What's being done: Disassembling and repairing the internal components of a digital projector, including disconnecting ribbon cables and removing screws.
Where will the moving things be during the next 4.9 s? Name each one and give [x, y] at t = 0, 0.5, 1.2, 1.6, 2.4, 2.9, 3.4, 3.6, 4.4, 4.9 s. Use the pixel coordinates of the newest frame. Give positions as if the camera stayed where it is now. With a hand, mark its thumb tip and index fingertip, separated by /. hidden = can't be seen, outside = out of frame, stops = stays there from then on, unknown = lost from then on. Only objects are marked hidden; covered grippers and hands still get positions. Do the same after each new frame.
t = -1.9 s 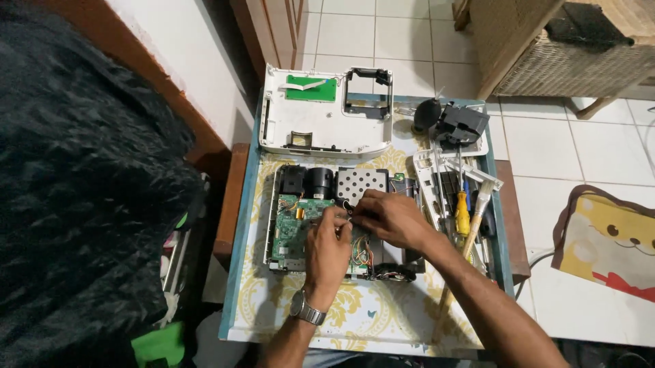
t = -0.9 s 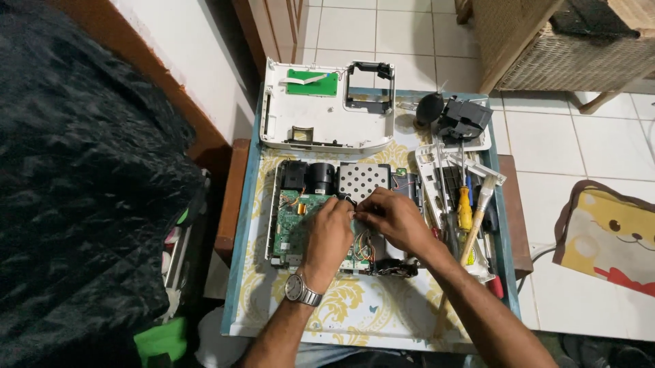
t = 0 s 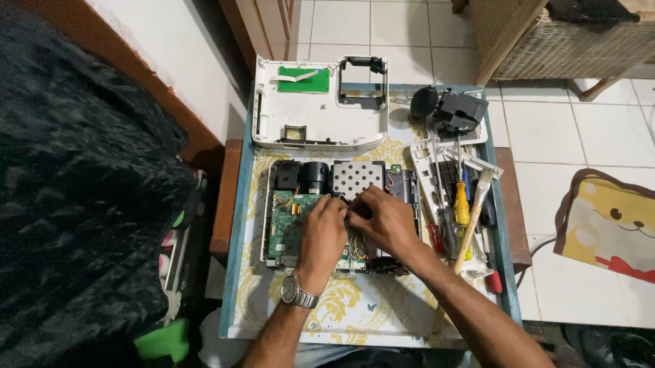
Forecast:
right hand: [349, 217]/[355, 210] [350, 214]/[355, 209] [361, 217]/[357, 212] [363, 217]/[359, 212] [363, 214]/[363, 211] [363, 212]/[362, 210] [349, 229]/[351, 216] [359, 218]/[355, 214] [365, 214]/[360, 209] [365, 214]/[360, 210]

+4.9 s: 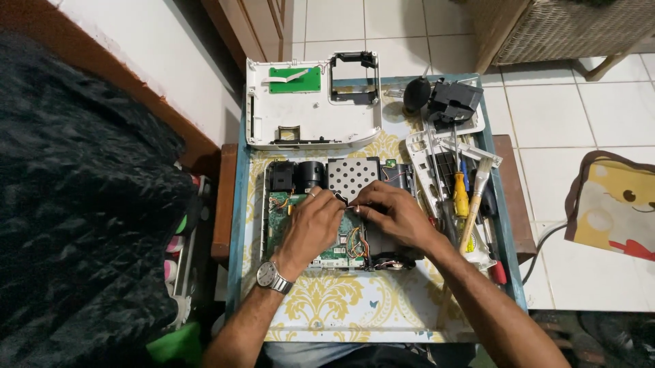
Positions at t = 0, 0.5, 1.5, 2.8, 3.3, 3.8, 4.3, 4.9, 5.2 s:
thin wire cable with connector: [350, 206] [351, 207] [354, 208] [365, 211] stops
left hand: [340, 207]/[342, 209] [342, 209]/[340, 213] [340, 210]/[338, 217] [334, 216]/[351, 221] [350, 218]/[351, 211] [353, 214]/[351, 213] stops
right hand: [360, 211]/[356, 208] [359, 211]/[356, 209] [368, 217]/[367, 213] [393, 227]/[389, 227] [384, 232]/[383, 231] stops

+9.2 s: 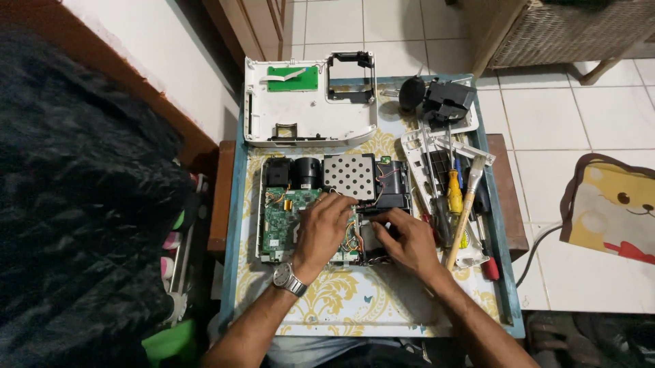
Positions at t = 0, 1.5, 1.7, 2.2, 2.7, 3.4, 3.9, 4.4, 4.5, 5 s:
left hand: [348, 211]/[356, 203] [350, 247]/[348, 243] [350, 246]/[351, 245] [344, 248]/[352, 246] [348, 258]/[349, 237] [360, 265]/[346, 234] [359, 268]/[352, 231] [360, 269]/[344, 241] [356, 269]/[347, 243] [350, 262]/[349, 244]
right hand: [375, 227]/[375, 225] [363, 250]/[369, 241] [361, 251]/[369, 239] [365, 260]/[369, 255] [361, 257]/[370, 249] [373, 256]/[368, 253] [366, 257]/[368, 244] [369, 265]/[371, 251] [371, 255]/[367, 244] [360, 254]/[364, 251]

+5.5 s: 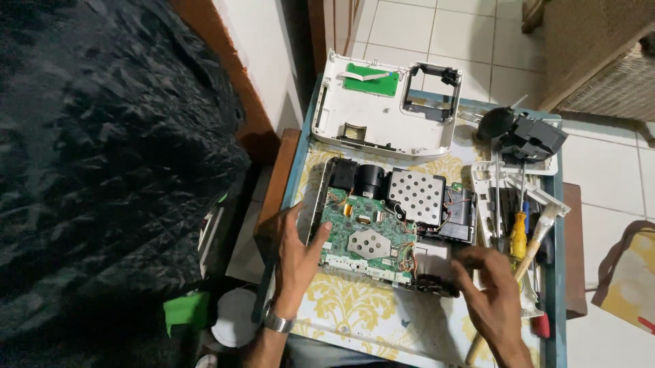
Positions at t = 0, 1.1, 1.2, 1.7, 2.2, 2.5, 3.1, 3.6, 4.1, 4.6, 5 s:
yellow-handled screwdriver: [520, 219] [520, 219] [520, 219] [520, 219] [522, 221] [522, 213] [532, 227] [559, 242] [490, 204] [442, 197] [436, 198]
left hand: [329, 228]/[304, 204] [309, 150]/[309, 151] [309, 150]/[305, 158] [308, 150]/[306, 151] [313, 150]/[308, 154] [309, 157]/[307, 158] [314, 150]/[312, 152] [319, 149]/[313, 149] [313, 166]/[321, 176] [328, 197]/[341, 193] [326, 198]/[340, 193]
right hand: [452, 270]/[456, 259] [461, 262]/[476, 241] [460, 260]/[477, 240] [476, 264]/[489, 243] [507, 239]/[512, 233] [513, 221]/[524, 222] [532, 235]/[538, 262] [575, 279]/[581, 256] [541, 215]/[574, 182] [490, 203]/[517, 167] [483, 208]/[512, 173]

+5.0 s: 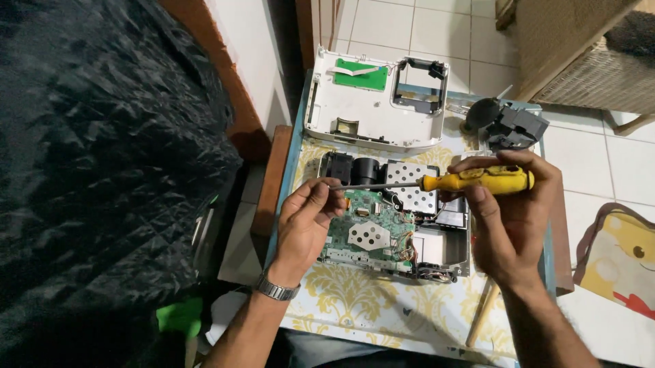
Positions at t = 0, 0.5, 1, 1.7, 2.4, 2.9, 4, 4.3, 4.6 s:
yellow-handled screwdriver: [432, 183] [426, 182] [429, 178] [421, 172] [368, 161] [358, 160] hidden hidden hidden
left hand: [322, 189]/[336, 184] [313, 186]/[325, 178] [316, 189]/[329, 179] [323, 189]/[329, 152] [333, 213]/[322, 191] [335, 212]/[318, 185] [332, 210]/[322, 186] [325, 207]/[312, 186] [329, 200]/[309, 180]
right hand: [477, 190]/[502, 155] [471, 192]/[499, 159] [474, 184]/[497, 157] [478, 169]/[491, 154] [377, 156]/[396, 123] [365, 155]/[380, 122] [305, 163]/[366, 160] [309, 156]/[354, 143] [313, 165]/[324, 139]

